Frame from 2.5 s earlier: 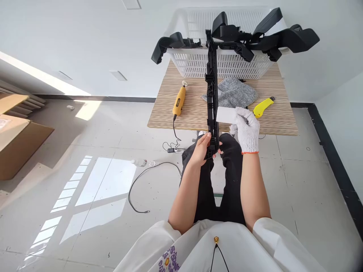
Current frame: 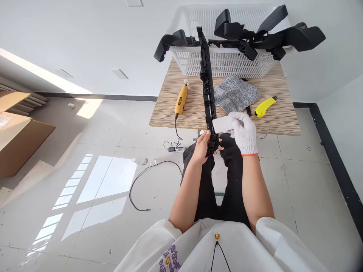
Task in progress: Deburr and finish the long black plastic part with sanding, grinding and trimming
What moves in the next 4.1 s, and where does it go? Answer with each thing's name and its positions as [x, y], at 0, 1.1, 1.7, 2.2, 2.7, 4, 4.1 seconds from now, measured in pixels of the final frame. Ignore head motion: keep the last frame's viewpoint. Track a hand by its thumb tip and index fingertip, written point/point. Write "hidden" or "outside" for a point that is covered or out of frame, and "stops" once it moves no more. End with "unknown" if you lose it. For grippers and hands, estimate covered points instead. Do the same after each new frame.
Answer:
white and green sanding block: [225, 124] [224, 114] [235, 115] [231, 128] [221, 116] [223, 120] [222, 122]
right hand: [234, 116]/[232, 114] [233, 113]/[231, 108] [238, 119]/[242, 125] [233, 128]/[236, 111] [220, 119]/[229, 95] [221, 121]/[224, 99] [222, 121]/[227, 100]

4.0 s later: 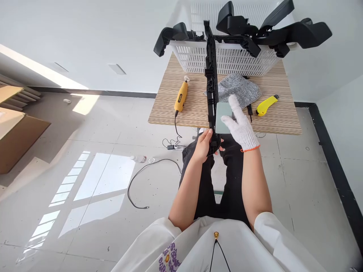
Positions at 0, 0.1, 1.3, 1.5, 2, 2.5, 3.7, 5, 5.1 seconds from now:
long black plastic part: [212, 85] [210, 85] [214, 85] [213, 85] [212, 84] [212, 85] [198, 73] [214, 72] [213, 71]
white and green sanding block: [223, 118] [222, 120] [234, 112] [230, 114] [227, 114] [254, 112] [235, 120] [219, 144] [231, 130]
left hand: [214, 128]/[217, 135] [214, 128]/[217, 135] [216, 128]/[217, 136] [216, 128]/[217, 135] [217, 130]/[218, 134] [215, 137]/[219, 133] [216, 133]/[209, 129] [219, 141]/[216, 135] [220, 140]/[215, 135]
right hand: [222, 119]/[225, 97] [223, 119]/[228, 97] [231, 112]/[232, 106] [228, 114]/[229, 109] [228, 113]/[231, 108] [255, 111]/[252, 114] [244, 120]/[236, 123] [229, 134]/[228, 130] [236, 131]/[236, 127]

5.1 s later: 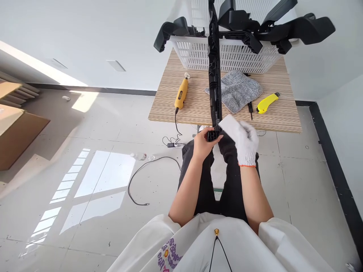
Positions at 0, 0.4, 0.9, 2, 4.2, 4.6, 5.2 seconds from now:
right hand: [236, 128]/[236, 125] [234, 129]/[234, 127] [236, 128]/[236, 125] [232, 129]/[233, 126] [240, 121]/[237, 130] unknown

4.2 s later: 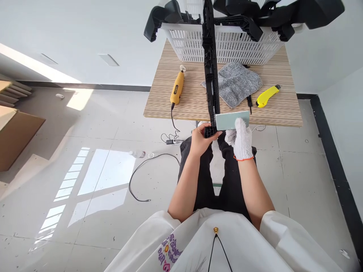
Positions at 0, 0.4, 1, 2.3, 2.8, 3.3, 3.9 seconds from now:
white and green sanding block: [232, 121] [228, 122] [223, 123] [236, 123] [233, 124] [249, 120] [219, 109]
left hand: [221, 133]/[214, 127] [221, 134]/[215, 128] [216, 130]/[216, 125] [215, 133]/[214, 124] [217, 138]/[215, 131] [221, 139]/[215, 133] [211, 135]/[204, 126]

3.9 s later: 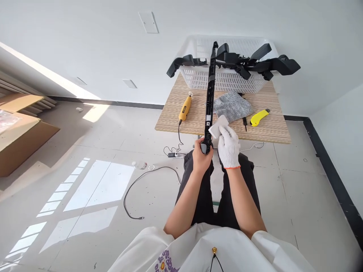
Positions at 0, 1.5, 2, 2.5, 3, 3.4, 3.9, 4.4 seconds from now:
long black plastic part: [210, 94] [215, 106] [205, 108] stops
yellow rotary tool: [185, 108] [188, 106] [180, 102] [175, 84] [176, 81] [176, 86] [178, 105] [182, 128]
left hand: [211, 148]/[206, 140] [189, 114]/[186, 111] [171, 117]/[173, 98] [175, 94]/[171, 90] [172, 94]/[168, 88] [169, 97]/[168, 89] [170, 116]/[169, 109] [173, 138]/[171, 132]
right hand: [223, 136]/[221, 127] [217, 136]/[212, 143] [212, 139]/[208, 147] stops

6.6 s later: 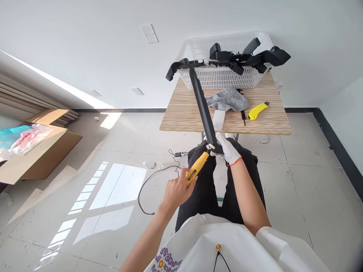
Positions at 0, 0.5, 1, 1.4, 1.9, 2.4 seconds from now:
yellow rotary tool: [196, 168] [197, 168] [194, 154] [193, 139] [190, 113] [185, 86]
left hand: [194, 177]/[189, 173] [198, 176]/[192, 174] [195, 162]/[188, 160] [195, 147]/[188, 146] [193, 121]/[187, 120] [188, 94]/[182, 92]

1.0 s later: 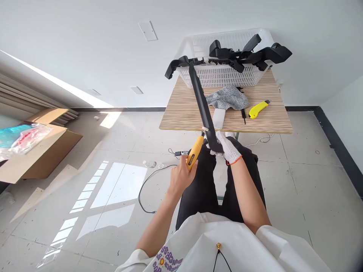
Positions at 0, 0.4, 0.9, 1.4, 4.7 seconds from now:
long black plastic part: [202, 103] [202, 102] [203, 104] [203, 108] [217, 91]
white and green sanding block: [218, 119] [218, 119] [218, 119] [218, 119] [201, 107]
yellow rotary tool: [194, 153] [193, 138] [190, 111] [185, 84] [182, 108]
left hand: [195, 161]/[189, 159] [195, 146]/[188, 145] [193, 120]/[186, 119] [187, 92]/[182, 91] [194, 105]/[196, 105]
right hand: [217, 130]/[208, 143] [216, 130]/[210, 143] [215, 130]/[209, 141] [218, 130]/[209, 144] [222, 136]/[216, 137]

